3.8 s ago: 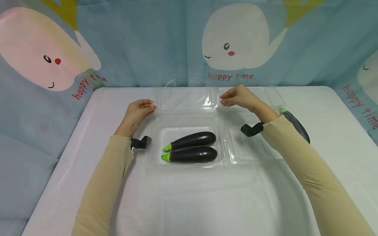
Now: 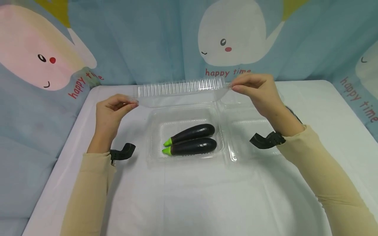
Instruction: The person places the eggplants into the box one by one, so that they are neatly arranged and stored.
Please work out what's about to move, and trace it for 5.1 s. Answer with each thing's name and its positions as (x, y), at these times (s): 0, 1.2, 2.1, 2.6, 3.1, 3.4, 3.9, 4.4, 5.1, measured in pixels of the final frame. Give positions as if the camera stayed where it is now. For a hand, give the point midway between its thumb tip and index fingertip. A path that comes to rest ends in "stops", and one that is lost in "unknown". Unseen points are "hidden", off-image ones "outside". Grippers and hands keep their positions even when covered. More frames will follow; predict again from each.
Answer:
clear plastic clamshell box: (185, 123) (186, 130) (184, 132) (185, 131) (184, 131) (185, 130) (180, 125) (179, 123) (179, 120)
dark eggplant with green stem: (191, 133) (191, 133) (191, 133) (191, 133) (190, 132) (189, 132) (187, 127) (185, 124) (185, 122)
left hand: (131, 102) (135, 128) (137, 150) (144, 160) (145, 159) (144, 159) (139, 148) (137, 145) (145, 152)
right hand: (230, 86) (228, 122) (221, 138) (222, 138) (221, 138) (221, 137) (221, 132) (236, 122) (265, 115)

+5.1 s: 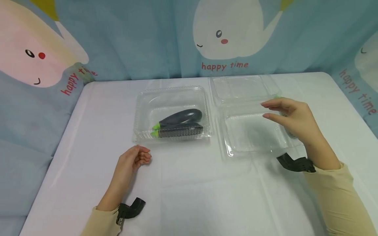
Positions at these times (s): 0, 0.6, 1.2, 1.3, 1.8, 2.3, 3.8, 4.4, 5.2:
dark eggplant with green stem: (290, 117) (290, 117) (290, 117) (290, 117) (290, 117) (291, 116) (304, 110) (312, 105) (294, 108)
left hand: (140, 149) (200, 170) (230, 163) (230, 163) (229, 160) stops
right hand: (261, 110) (288, 109) (306, 108) (305, 110) (300, 113) (293, 115) (307, 111) (316, 107) (300, 110)

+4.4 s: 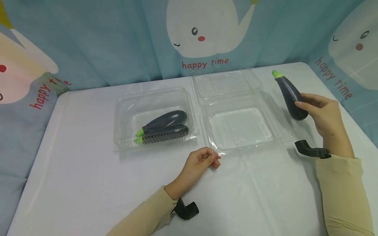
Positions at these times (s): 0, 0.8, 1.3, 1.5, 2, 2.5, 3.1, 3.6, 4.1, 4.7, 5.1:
dark eggplant with green stem: (292, 96) (275, 101) (259, 112) (256, 115) (248, 123) (245, 128) (241, 129) stops
right hand: (296, 98) (280, 102) (266, 113) (262, 116) (254, 124) (249, 129) (246, 130) (247, 124) (254, 118) (264, 114) (274, 104)

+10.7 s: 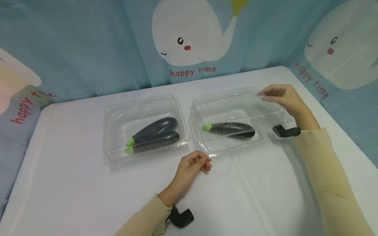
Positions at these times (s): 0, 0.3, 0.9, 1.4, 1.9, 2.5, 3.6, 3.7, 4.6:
clear plastic clamshell box: (235, 120) (235, 121) (235, 121) (236, 122) (235, 122) (234, 121) (233, 114) (233, 113) (229, 110)
dark eggplant with green stem: (230, 129) (230, 128) (230, 128) (230, 129) (230, 129) (229, 129) (229, 123) (229, 122) (225, 118)
left hand: (205, 161) (205, 160) (208, 158) (208, 157) (206, 158) (205, 156) (206, 148) (206, 146) (206, 140)
right hand: (260, 96) (259, 100) (259, 103) (259, 105) (263, 108) (271, 122) (269, 128) (268, 126) (265, 118)

